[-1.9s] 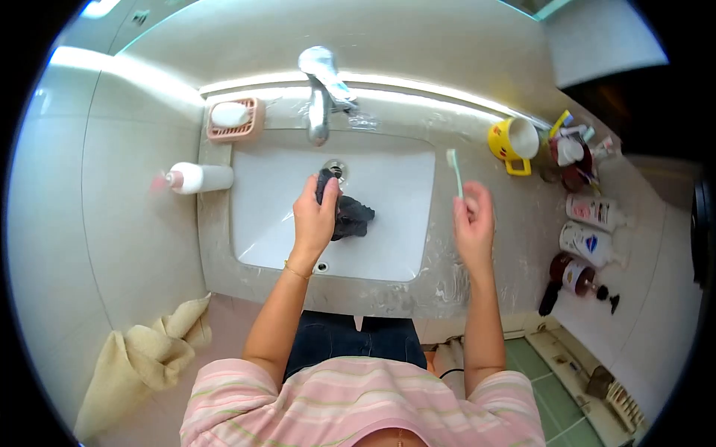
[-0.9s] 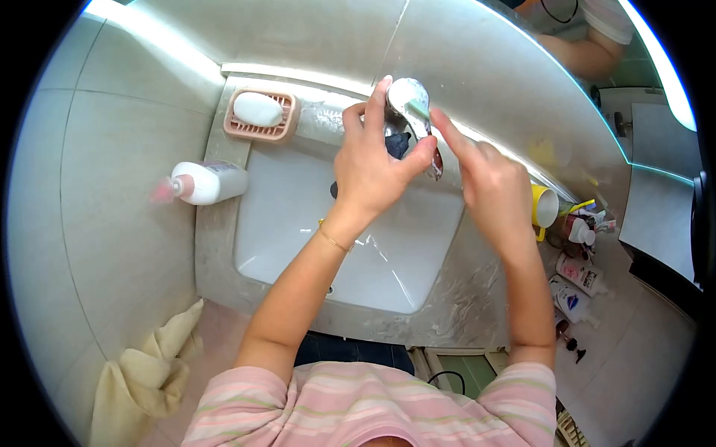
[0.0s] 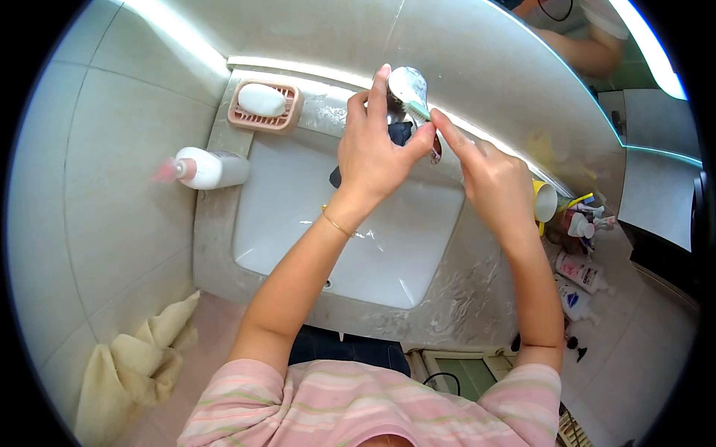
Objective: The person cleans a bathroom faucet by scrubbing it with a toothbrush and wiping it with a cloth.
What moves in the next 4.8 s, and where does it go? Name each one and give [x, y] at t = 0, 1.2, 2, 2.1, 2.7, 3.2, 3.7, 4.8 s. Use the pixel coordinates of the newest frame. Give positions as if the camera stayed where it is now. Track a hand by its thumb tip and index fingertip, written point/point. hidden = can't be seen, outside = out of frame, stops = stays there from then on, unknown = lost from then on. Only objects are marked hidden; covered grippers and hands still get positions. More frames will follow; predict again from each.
pale green toothbrush: [441, 126] [437, 117] [429, 88] [433, 103] [429, 83] [449, 112] [434, 88] [454, 114]
right hand: [463, 151]/[432, 107] [465, 147]/[429, 104] [460, 128]/[422, 88] [459, 131]/[423, 93] [462, 116]/[425, 74] [471, 145]/[441, 97] [462, 125]/[433, 77] [470, 142]/[446, 95]

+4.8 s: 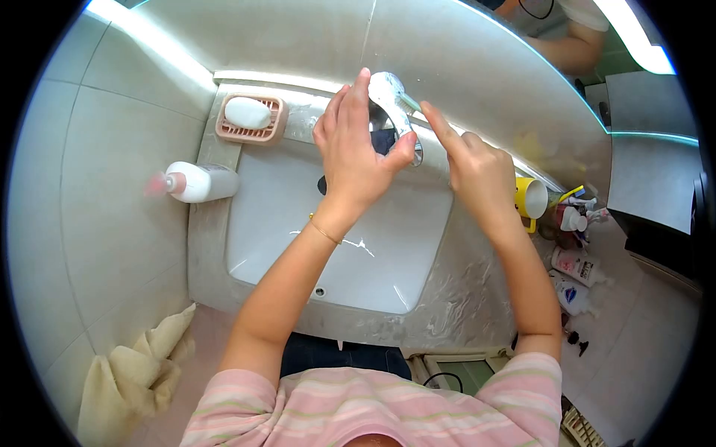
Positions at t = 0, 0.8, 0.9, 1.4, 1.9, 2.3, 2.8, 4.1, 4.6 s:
pale green toothbrush: [432, 116] [412, 86] [419, 94] [421, 92] [427, 129] [424, 103] [424, 124] [415, 127] [406, 89]
left hand: [410, 137]/[365, 72] [410, 140]/[364, 75] [412, 142]/[366, 75] [412, 141]/[364, 74] [412, 135]/[377, 74] [413, 141]/[381, 81] [414, 143]/[362, 75] stops
right hand: [451, 143]/[422, 98] [438, 130]/[408, 83] [440, 129]/[411, 84] [435, 123]/[417, 76] [446, 162]/[423, 116] [440, 148]/[417, 99] [442, 154]/[422, 109] [439, 149]/[410, 105] [431, 124]/[397, 80]

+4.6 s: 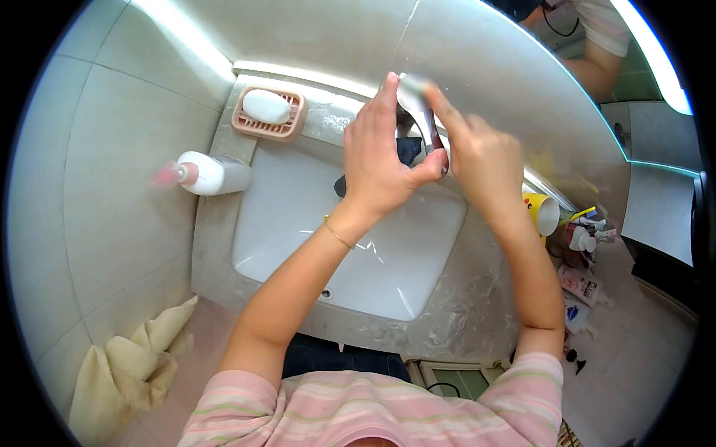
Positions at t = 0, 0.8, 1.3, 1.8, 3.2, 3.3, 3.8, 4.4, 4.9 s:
pale green toothbrush: [436, 98] [446, 95] [446, 91] [439, 93] [429, 119] [436, 117] [438, 123] [442, 122] [428, 103]
right hand: [457, 135]/[429, 88] [458, 140]/[436, 88] [468, 132]/[442, 85] [459, 131]/[436, 85] [455, 149]/[422, 111] [460, 147]/[430, 107] [468, 152]/[433, 113] [474, 150]/[437, 112] [462, 135]/[422, 95]

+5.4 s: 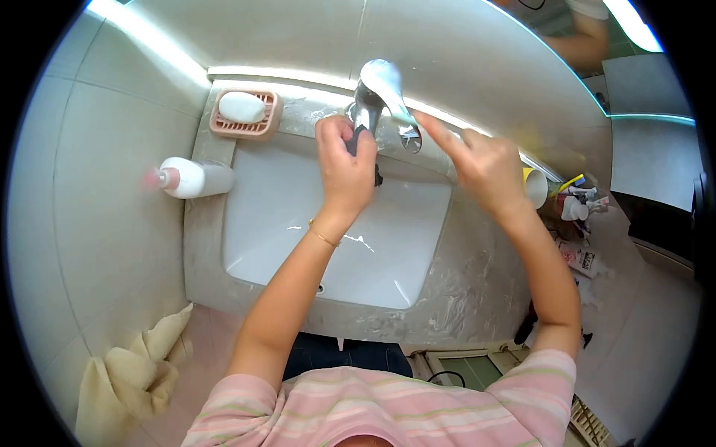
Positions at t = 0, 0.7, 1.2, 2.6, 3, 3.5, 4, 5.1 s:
pale green toothbrush: [423, 122] [442, 163] [434, 124] [432, 136] [433, 143] [420, 130] [410, 121] [390, 125]
dark grey cloth: [360, 154] [338, 149] [356, 145] [346, 133] [329, 121] [370, 191] [353, 161] [344, 171]
left hand: [366, 133]/[351, 124] [365, 122]/[352, 123] [413, 79]/[396, 72] [379, 105]/[354, 76] [373, 104]/[357, 81] [374, 129]/[355, 112] [374, 129]/[349, 96] [372, 133]/[347, 94]
right hand: [461, 144]/[419, 115] [466, 179]/[441, 153] [406, 129]/[396, 137] [419, 131]/[409, 160] [423, 137]/[412, 165] [407, 135]/[405, 125] [416, 145]/[410, 120] [391, 129]/[392, 132]

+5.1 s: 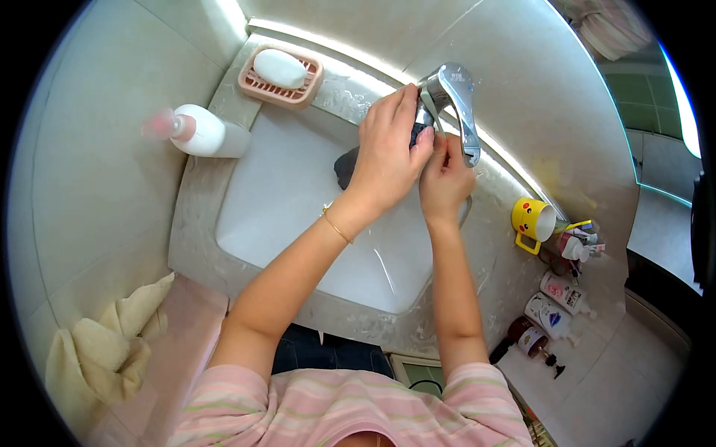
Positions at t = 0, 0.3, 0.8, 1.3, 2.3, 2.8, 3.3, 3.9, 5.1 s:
pale green toothbrush: [441, 131] [440, 133] [438, 127] [413, 101] [407, 89] [409, 84] [404, 81] [412, 74] [459, 165]
dark grey cloth: [362, 162] [360, 161] [354, 163] [340, 160] stops
chrome faucet lever handle: [464, 108] [464, 108] [464, 108] [464, 108] [463, 97] [466, 90] [465, 91] [464, 89] [456, 101]
left hand: [428, 135]/[413, 87] [428, 135]/[418, 85] [440, 120]/[430, 118] [429, 105]/[415, 114] [426, 98]/[416, 109] [416, 100]/[410, 103] [409, 93]/[405, 91] [407, 82]/[406, 78] [455, 146]/[446, 122]
right hand: [442, 135]/[439, 138] [438, 138]/[434, 144] [434, 144]/[433, 140] [491, 139]/[499, 118] [462, 108]/[474, 80] [457, 97]/[471, 70] [453, 97]/[470, 71] [455, 97]/[467, 70] [460, 177]/[440, 175]

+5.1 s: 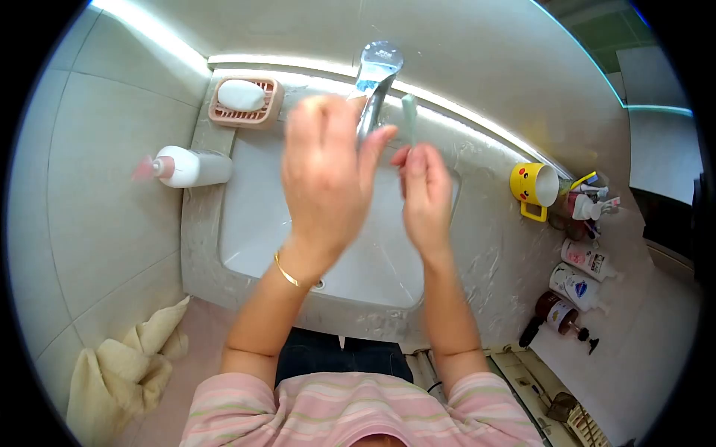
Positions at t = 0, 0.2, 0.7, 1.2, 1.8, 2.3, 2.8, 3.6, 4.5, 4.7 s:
pale green toothbrush: [412, 141] [409, 119] [402, 98] [401, 93] [399, 108] [406, 86] [389, 100] [401, 99] [403, 83] [393, 106]
chrome faucet lever handle: [370, 77] [365, 71] [360, 69] [363, 67] [382, 61] stops
left hand: [381, 121]/[360, 100] [341, 100]/[332, 72] [338, 95]/[338, 70] [331, 96]/[345, 65] [385, 79]/[389, 40] [380, 79]/[380, 43] [365, 81]/[384, 40] [383, 87]/[385, 36] [378, 79]/[385, 41] [382, 79]/[383, 42]
right hand: [414, 152]/[397, 156] [415, 122]/[417, 138] [399, 101]/[419, 113] [400, 94]/[413, 107] [413, 100]/[391, 148] [422, 82]/[400, 129] [397, 94]/[373, 127] [398, 92]/[382, 111] [411, 81]/[385, 119] [400, 100]/[383, 139]

